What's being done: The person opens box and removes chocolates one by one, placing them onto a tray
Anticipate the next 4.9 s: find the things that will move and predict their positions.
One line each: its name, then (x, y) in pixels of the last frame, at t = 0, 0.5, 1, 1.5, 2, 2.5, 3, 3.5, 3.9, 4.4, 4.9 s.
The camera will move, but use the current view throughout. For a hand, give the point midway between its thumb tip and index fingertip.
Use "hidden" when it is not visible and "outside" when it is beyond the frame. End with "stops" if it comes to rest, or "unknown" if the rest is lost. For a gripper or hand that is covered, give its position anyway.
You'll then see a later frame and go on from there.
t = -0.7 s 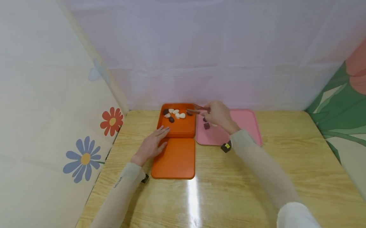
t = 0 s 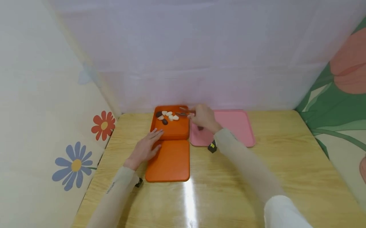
brown metal tongs: (187, 112) (184, 115) (183, 116) (182, 116) (181, 116) (182, 116) (182, 116) (182, 117) (183, 118) (188, 120) (197, 122)
white heart-shaped chocolate: (176, 118) (176, 118) (176, 118) (176, 118) (176, 118) (176, 118) (175, 116) (174, 116) (174, 116) (178, 116) (188, 117)
right hand: (183, 114) (180, 117) (180, 120) (179, 121) (179, 121) (179, 121) (178, 120) (178, 119) (179, 120) (183, 122) (192, 125)

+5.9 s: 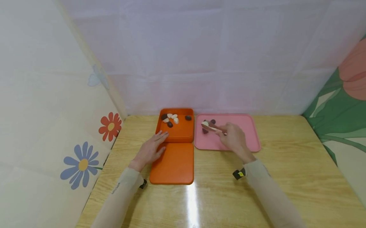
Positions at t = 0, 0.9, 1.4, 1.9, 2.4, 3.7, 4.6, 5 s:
brown metal tongs: (215, 128) (218, 138) (217, 140) (216, 139) (212, 134) (190, 123) (183, 122) (180, 123)
white heart-shaped chocolate: (205, 124) (208, 134) (207, 136) stops
right hand: (210, 130) (214, 141) (213, 143) (213, 142) (208, 137) (186, 126) (177, 124) (176, 125)

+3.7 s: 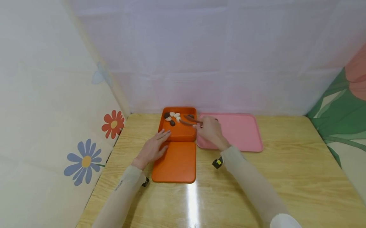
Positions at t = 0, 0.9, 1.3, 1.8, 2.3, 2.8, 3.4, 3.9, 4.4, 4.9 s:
brown metal tongs: (193, 122) (186, 121) (182, 122) (181, 124) (179, 124) (179, 124) (180, 125) (183, 125) (183, 125) (187, 124)
right hand: (188, 125) (179, 123) (178, 124) (176, 129) (174, 128) (174, 128) (176, 130) (178, 130) (179, 131) (181, 125)

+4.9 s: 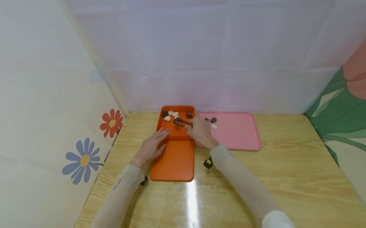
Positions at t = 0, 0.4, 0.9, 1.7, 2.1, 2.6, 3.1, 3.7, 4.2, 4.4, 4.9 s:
brown metal tongs: (185, 123) (192, 124) (204, 126) (218, 128) (224, 132) (224, 136) (224, 137) (224, 135) (221, 132) (218, 130) (212, 128)
dark oval chocolate: (177, 120) (183, 121) (194, 122) (207, 123) (213, 127) (215, 132) (215, 134) stops
right hand: (179, 124) (188, 127) (200, 129) (214, 132) (219, 135) (221, 139) (221, 141) (222, 139) (216, 136) (214, 133) (209, 130)

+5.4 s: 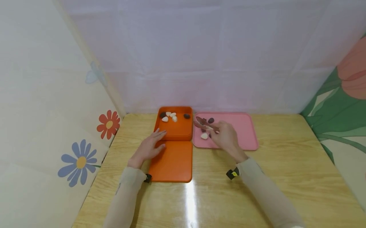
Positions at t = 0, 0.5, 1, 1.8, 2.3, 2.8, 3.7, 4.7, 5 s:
brown metal tongs: (207, 125) (198, 123) (191, 118) (183, 117) stops
right hand: (201, 130) (194, 126) (185, 121) (178, 120) (177, 122) stops

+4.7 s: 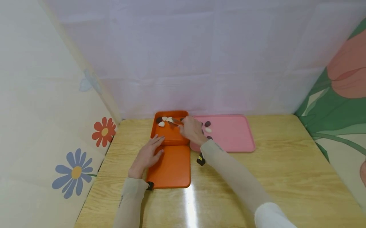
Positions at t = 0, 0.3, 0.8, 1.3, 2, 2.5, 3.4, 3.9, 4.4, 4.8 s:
brown metal tongs: (178, 123) (179, 123) (181, 122) (184, 121) (192, 120) (202, 120) (218, 122) (221, 123) stops
white oval chocolate: (171, 121) (172, 121) (173, 120) (175, 119) (183, 117) (192, 116) (209, 118) (213, 119) (216, 121) (216, 121)
right hand: (173, 126) (176, 128) (178, 127) (179, 125) (188, 124) (197, 124) (212, 125) (216, 126) (219, 128) (219, 129)

